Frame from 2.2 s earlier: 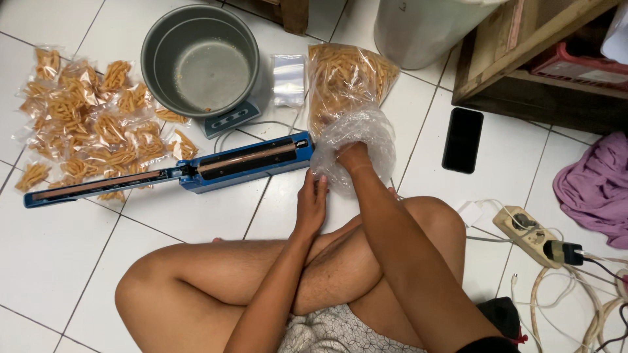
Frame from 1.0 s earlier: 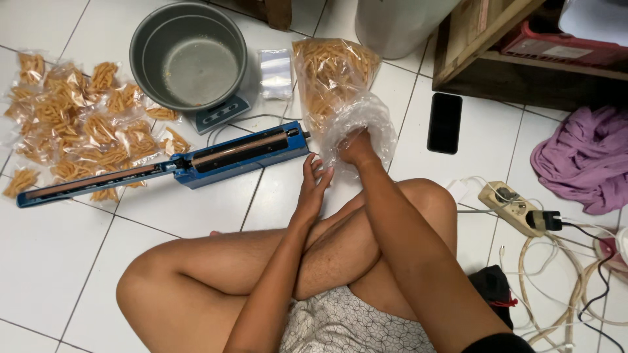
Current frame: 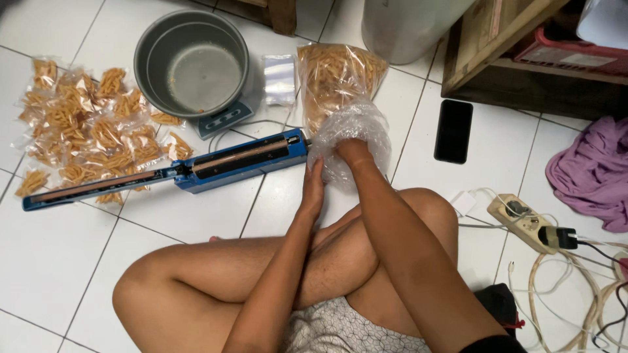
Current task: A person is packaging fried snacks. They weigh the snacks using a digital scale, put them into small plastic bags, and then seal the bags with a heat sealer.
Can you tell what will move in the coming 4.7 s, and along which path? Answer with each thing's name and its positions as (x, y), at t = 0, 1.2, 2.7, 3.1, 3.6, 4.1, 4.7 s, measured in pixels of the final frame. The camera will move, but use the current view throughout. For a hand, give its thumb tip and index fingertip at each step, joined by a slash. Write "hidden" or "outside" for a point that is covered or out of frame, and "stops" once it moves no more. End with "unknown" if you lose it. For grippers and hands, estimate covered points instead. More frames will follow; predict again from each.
handful of fried snack sticks: hidden hidden (332, 121) (239, 135) (182, 71) (172, 88) (172, 88)
left hand: (323, 145)/(313, 142) (326, 141)/(316, 136) (291, 131)/(297, 117) (198, 149)/(201, 141) (169, 117)/(158, 104) (200, 126)/(190, 112) (288, 165)/(282, 169)
right hand: (329, 147)/(337, 149) (333, 138)/(339, 140) (335, 131)/(327, 131) (230, 124)/(227, 127) (187, 81)/(180, 74) (202, 90)/(193, 85) (323, 138)/(332, 137)

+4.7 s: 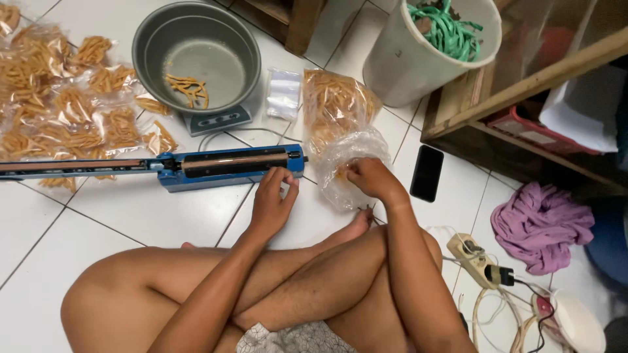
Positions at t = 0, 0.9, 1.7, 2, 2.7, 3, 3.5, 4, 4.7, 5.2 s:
handful of fried snack sticks: hidden hidden (347, 146) (351, 149) (313, 147) (227, 121) (159, 87) hidden hidden hidden
left hand: (295, 183)/(290, 187) (317, 189)/(326, 168) (331, 160)/(329, 134) (323, 153)/(320, 130) (228, 169)/(235, 164) (194, 150)/(202, 149) (183, 135)/(190, 130) (191, 140)/(198, 132) (233, 163)/(242, 160) (231, 159)/(238, 155)
right hand: (328, 160)/(334, 160) (326, 161)/(328, 164) (351, 151)/(348, 150) (360, 159)/(359, 168) (310, 161)/(308, 164) (214, 118)/(214, 122) (163, 79)/(161, 79) (190, 77)/(187, 88) (342, 156)/(335, 149) (271, 128)/(267, 108)

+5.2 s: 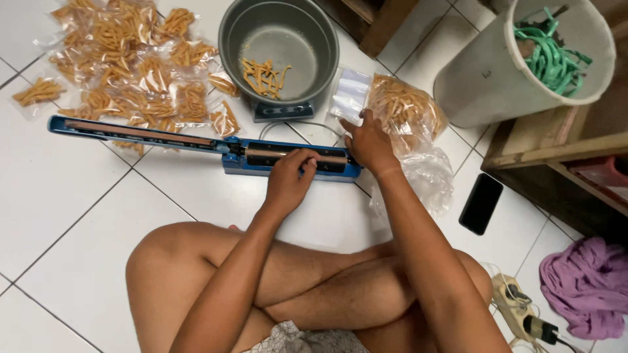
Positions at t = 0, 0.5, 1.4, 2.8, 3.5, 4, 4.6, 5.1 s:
small clear plastic bag: hidden hidden (346, 174) (325, 190) (340, 188) (338, 199) (331, 210) (328, 202)
left hand: (325, 165)/(332, 164) (329, 161)/(336, 159) (342, 172)/(347, 171) (333, 194)/(336, 191) (337, 188)/(338, 184) (342, 195)/(343, 192) (328, 218)/(330, 203) (344, 229)/(351, 211)
right hand: (357, 140)/(357, 118) (358, 125)/(358, 123) (357, 168)/(356, 147) (343, 183)/(342, 171) (345, 186)/(339, 182) (348, 195)/(344, 189) (349, 201)/(338, 200) (329, 227)/(323, 226)

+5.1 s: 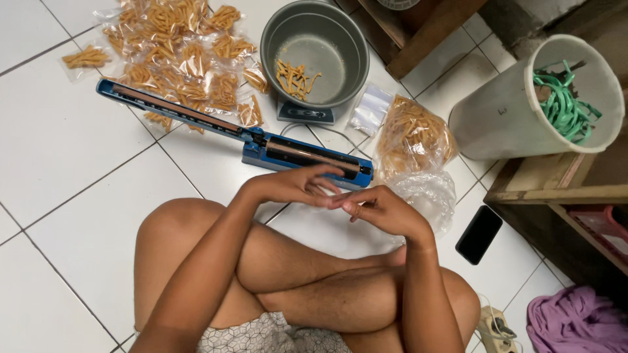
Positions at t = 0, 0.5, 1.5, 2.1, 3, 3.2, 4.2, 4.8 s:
small clear plastic bag: (332, 194) (324, 194) (297, 109) (293, 113) (294, 110) (289, 109) (300, 114) (304, 116)
small bunch of fried snack sticks: hidden hidden (298, 77) (314, 57) (287, 115) (285, 116) (295, 119) hidden
bunch of long fried snack sticks: hidden hidden hidden hidden hidden (300, 89) (333, 65) (302, 92)
left hand: (342, 223)/(350, 209) (342, 213)/(337, 199) (305, 115)/(301, 112) (309, 118)/(303, 114) (311, 117)/(305, 111) (312, 119)/(305, 113) (315, 125)/(310, 112) (324, 132)/(320, 119)
right hand: (330, 215)/(324, 215) (330, 183)/(321, 183) (300, 82)/(299, 73) (322, 59)/(318, 58) (314, 73)/(308, 60) (298, 97)/(289, 68) (314, 71)/(317, 60) (298, 84)/(295, 71)

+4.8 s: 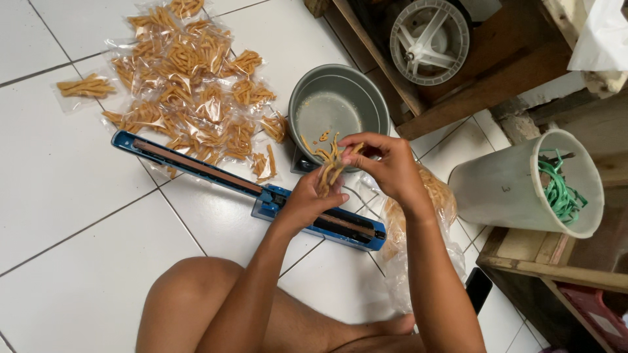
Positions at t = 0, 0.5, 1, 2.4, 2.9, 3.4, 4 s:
small clear plastic bag: (329, 178) (330, 183) (337, 161) (322, 154) (328, 160) (325, 153) (335, 152)
bunch of long fried snack sticks: (339, 165) (329, 182) (337, 161) (321, 154) (326, 163) hidden hidden
small bunch of fried snack sticks: hidden hidden hidden (370, 128) (353, 142) (344, 137) (344, 145)
left hand: (350, 199)/(344, 183) (353, 201)/(353, 175) (313, 157)/(328, 147) (294, 148)/(311, 148) (305, 153)/(323, 151) (321, 161)/(321, 147) (325, 162)/(325, 150)
right hand: (336, 157)/(334, 143) (338, 186)/(335, 176) (375, 135)/(370, 130) (370, 141)/(363, 129) (348, 145)/(345, 133) (346, 136)/(347, 122) (355, 126)/(351, 120)

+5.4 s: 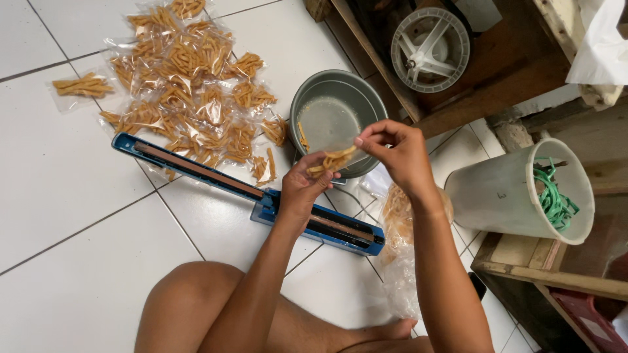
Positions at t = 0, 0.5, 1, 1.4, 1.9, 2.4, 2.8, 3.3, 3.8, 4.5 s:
small clear plastic bag: (333, 160) (312, 149) (318, 148) (319, 155) (324, 155) (322, 152) (326, 156) (326, 156) (329, 158) (323, 159)
curved fried snack stick: hidden (341, 162) (363, 115) (372, 119) (341, 140) (340, 132) (337, 138) (330, 138) (345, 139) (333, 147)
left hand: (331, 170)/(323, 149) (315, 161)/(306, 151) (318, 159)/(309, 148) (320, 163)/(313, 151) (328, 167)/(321, 152) (327, 165)/(321, 152) (330, 167)/(324, 152) (332, 168)/(326, 153) (333, 169)/(326, 154) (327, 168)/(320, 153)
right hand: (346, 144)/(346, 141) (347, 158)/(339, 150) (382, 113)/(378, 112) (389, 134)/(382, 116) (347, 132)/(349, 123) (350, 138)/(350, 126) (342, 138)/(344, 127) (343, 136)/(339, 130) (352, 145)/(345, 131) (340, 152)/(336, 146)

